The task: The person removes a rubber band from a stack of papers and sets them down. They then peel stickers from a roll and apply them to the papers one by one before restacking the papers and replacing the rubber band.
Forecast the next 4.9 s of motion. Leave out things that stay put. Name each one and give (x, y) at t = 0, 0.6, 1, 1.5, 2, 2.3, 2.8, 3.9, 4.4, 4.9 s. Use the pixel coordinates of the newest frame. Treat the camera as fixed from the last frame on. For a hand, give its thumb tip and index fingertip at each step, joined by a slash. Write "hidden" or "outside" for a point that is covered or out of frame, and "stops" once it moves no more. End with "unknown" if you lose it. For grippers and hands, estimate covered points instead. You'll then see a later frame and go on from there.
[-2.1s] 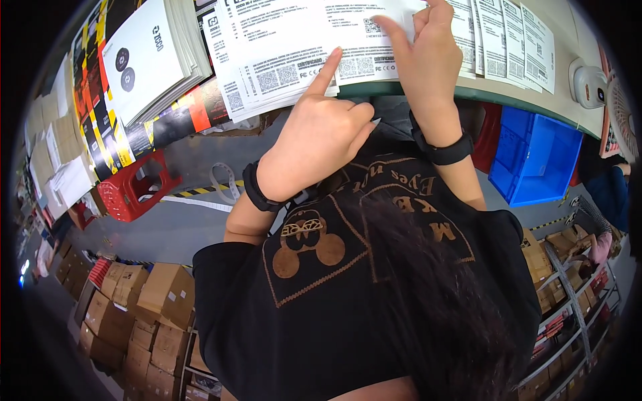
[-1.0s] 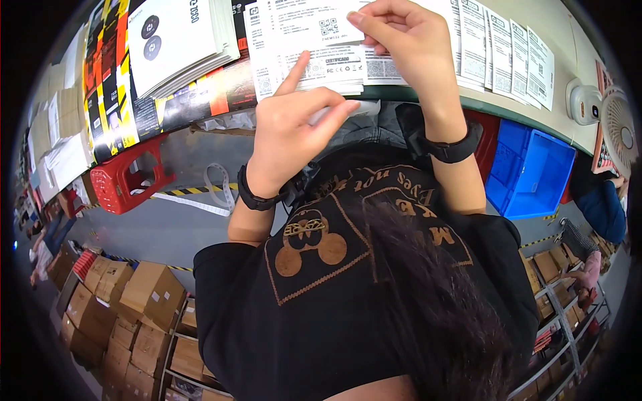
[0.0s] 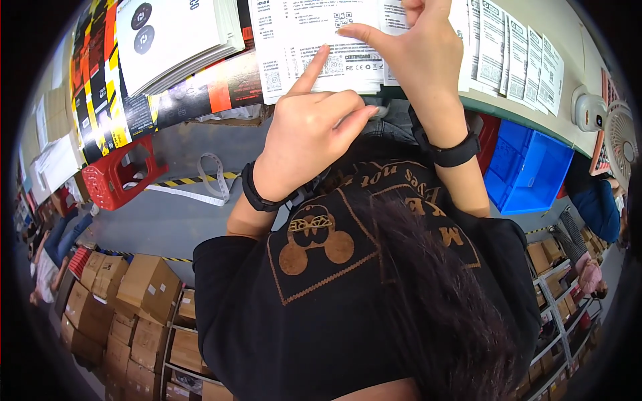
white QR sticker backing strip: (379, 111) (358, 123) (370, 124) (380, 120) (383, 108) (383, 114) (378, 109) (357, 103) (363, 110) hidden
small QR code sticker: (349, 21) (480, 55) (480, 55) (480, 55) (480, 55) (480, 55) hidden hidden hidden hidden
small QR code sticker: hidden hidden hidden hidden (397, 93) (399, 91) (413, 24) hidden hidden hidden
small QR code sticker: hidden hidden hidden hidden hidden hidden (407, 90) outside (387, 25) (385, 24)
left hand: (371, 108)/(353, 114) (351, 121)/(339, 128) (365, 124)/(349, 127) (368, 119)/(360, 117) (398, 112)/(418, 73) (391, 103)/(387, 72) (387, 86)/(372, 75) (345, 111)/(324, 113) (357, 115)/(343, 115) (357, 115)/(343, 117)
right hand: (360, 21)/(397, 14) (323, 58)/(301, 9) (367, 77)/(354, 17) (403, 110)/(395, 69) (398, 99)/(400, 89) (422, 88)/(421, 78) (426, 95)/(436, 35) outside (410, 19)/outside (401, 15)/outside

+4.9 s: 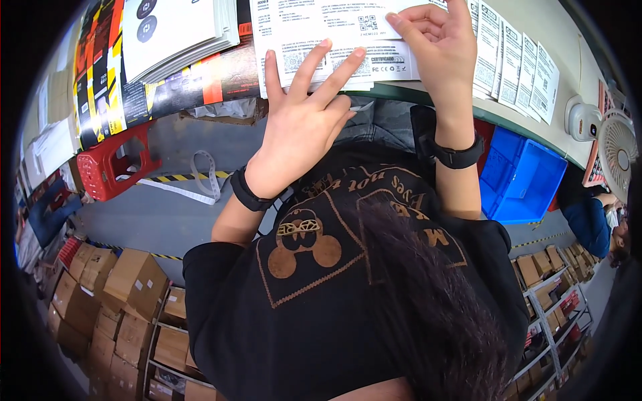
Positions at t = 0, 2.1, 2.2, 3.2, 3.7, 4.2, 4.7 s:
white QR sticker backing strip: hidden hidden hidden hidden (351, 113) (344, 111) (365, 119)
white printed booklet: (369, 28) (369, 28) (369, 28) (376, 29) (475, 40) stops
white printed booklet: (299, 28) (299, 28) (299, 28) (299, 28) (372, 24) (339, 21) (342, 25)
small QR code sticker: (375, 24) (381, 27) (380, 27) (479, 41) stops
left hand: (346, 114)/(332, 115) (354, 116)/(341, 116) (355, 117)/(341, 115) (353, 115)/(341, 113) (343, 117)/(328, 116) (331, 121)/(314, 122) (368, 126)/(382, 82)
right hand: (391, 16)/outside (394, 25)/(400, 21) (393, 25)/(399, 21) (381, 48)/outside (366, 35)/outside (401, 90)/(413, 32) (380, 111)/(389, 96)

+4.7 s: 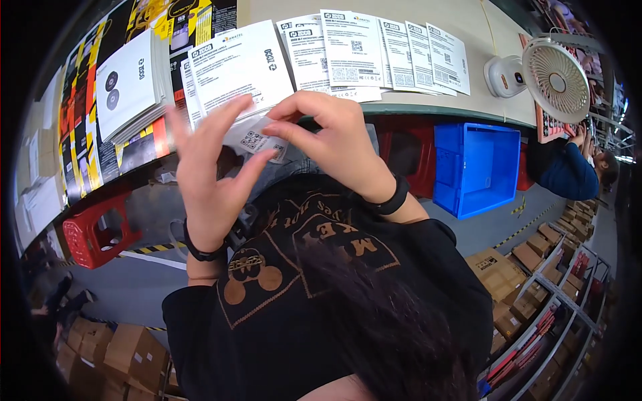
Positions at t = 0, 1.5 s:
white QR sticker backing strip: (261, 140) (279, 152)
small QR code sticker: (255, 139) (246, 76)
left hand: (262, 144)/(252, 105) (279, 157)/(263, 166)
right hand: (271, 130)/(276, 117) (252, 68)/(267, 23)

